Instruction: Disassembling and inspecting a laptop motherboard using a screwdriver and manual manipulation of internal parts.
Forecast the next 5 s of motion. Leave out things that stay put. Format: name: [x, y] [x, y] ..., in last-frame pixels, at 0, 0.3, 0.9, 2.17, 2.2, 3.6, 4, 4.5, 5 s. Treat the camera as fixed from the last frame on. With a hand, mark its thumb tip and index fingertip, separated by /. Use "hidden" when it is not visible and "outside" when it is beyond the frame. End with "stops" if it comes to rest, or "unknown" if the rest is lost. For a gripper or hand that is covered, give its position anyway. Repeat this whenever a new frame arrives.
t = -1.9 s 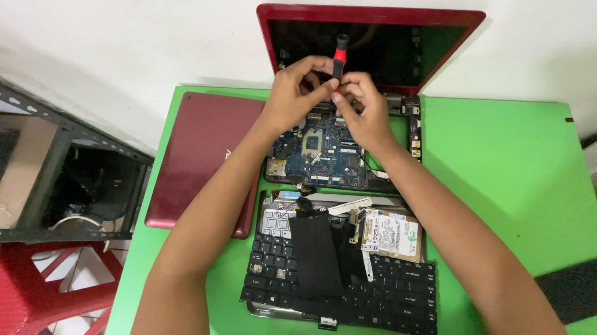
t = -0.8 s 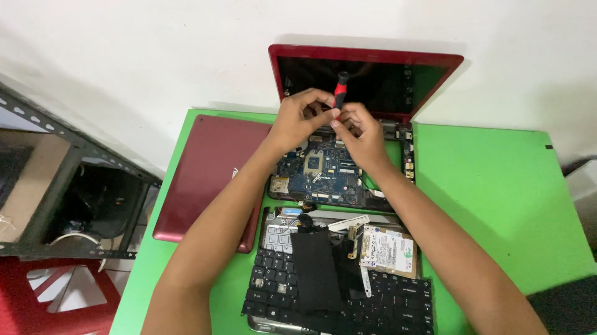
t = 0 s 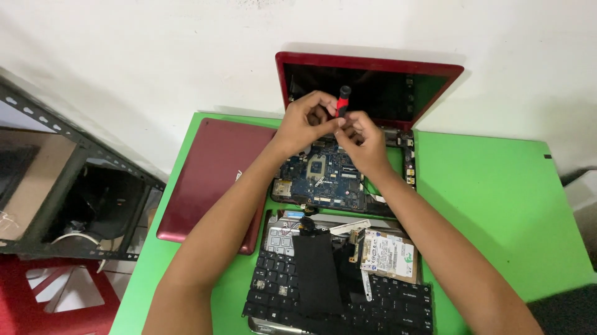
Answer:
red and black screwdriver: [341, 111] [343, 110] [344, 110] [335, 120] stops
left hand: [342, 122]/[339, 106] [339, 121]/[339, 105] [340, 120]/[339, 108] [327, 118]/[330, 117] [327, 119]/[331, 118] [333, 127]/[332, 120] [335, 126]/[335, 112] [334, 125]/[340, 114] [334, 128]/[333, 119]
right hand: [338, 130]/[340, 122] [343, 126]/[340, 122] [340, 126]/[344, 119] [332, 136]/[336, 129] [333, 136]/[336, 129] [326, 142]/[328, 131] [328, 140]/[332, 128] [335, 138]/[330, 131] [328, 141]/[334, 128]

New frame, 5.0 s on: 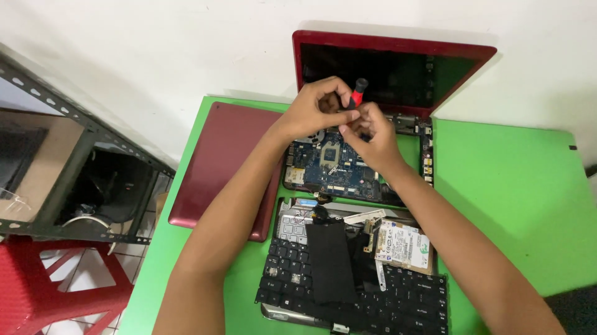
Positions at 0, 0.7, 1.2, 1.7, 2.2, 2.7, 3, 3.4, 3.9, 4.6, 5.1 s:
red and black screwdriver: [353, 106] [349, 104] [353, 105] [356, 105] [354, 105] [354, 104] [353, 104] [351, 104] [355, 107] [355, 106] [365, 110]

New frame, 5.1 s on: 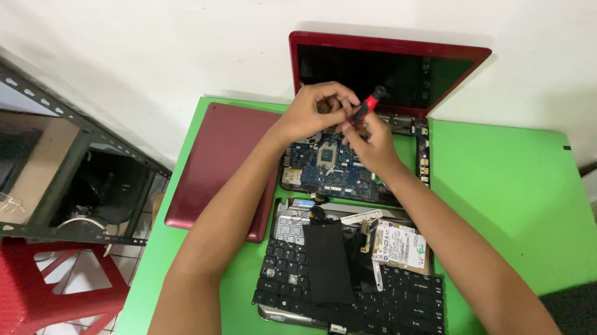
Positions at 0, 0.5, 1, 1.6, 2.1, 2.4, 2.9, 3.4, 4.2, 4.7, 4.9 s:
red and black screwdriver: [362, 111] [354, 103] [346, 113] [344, 113] [342, 114] [338, 114] stops
left hand: [348, 112]/[359, 103] [343, 104]/[354, 94] [347, 110]/[351, 101] [344, 112]/[349, 103] [339, 121]/[342, 102] [338, 117]/[342, 104] [339, 118]/[332, 107] [336, 117]/[338, 106] stops
right hand: [345, 125]/[343, 116] [344, 114]/[338, 106] [336, 124]/[333, 105] [334, 126]/[331, 105] [332, 126]/[330, 107] [332, 126]/[327, 110] [333, 128]/[331, 122] stops

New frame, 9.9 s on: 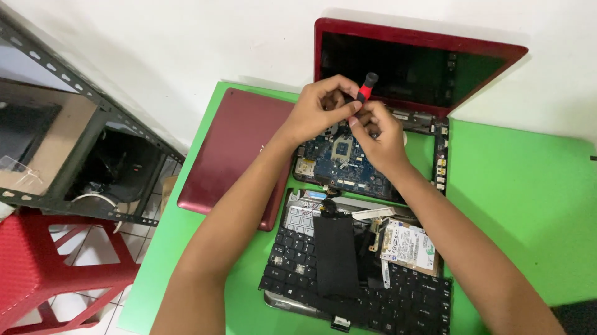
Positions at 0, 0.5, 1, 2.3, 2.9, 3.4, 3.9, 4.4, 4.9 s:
left hand: [357, 107]/[360, 95] [362, 109]/[356, 93] [362, 107]/[364, 93] [356, 100]/[365, 86] [362, 106]/[366, 90] [361, 106]/[368, 86] [362, 108]/[366, 92] [360, 109]/[363, 97] [359, 108]/[364, 92]

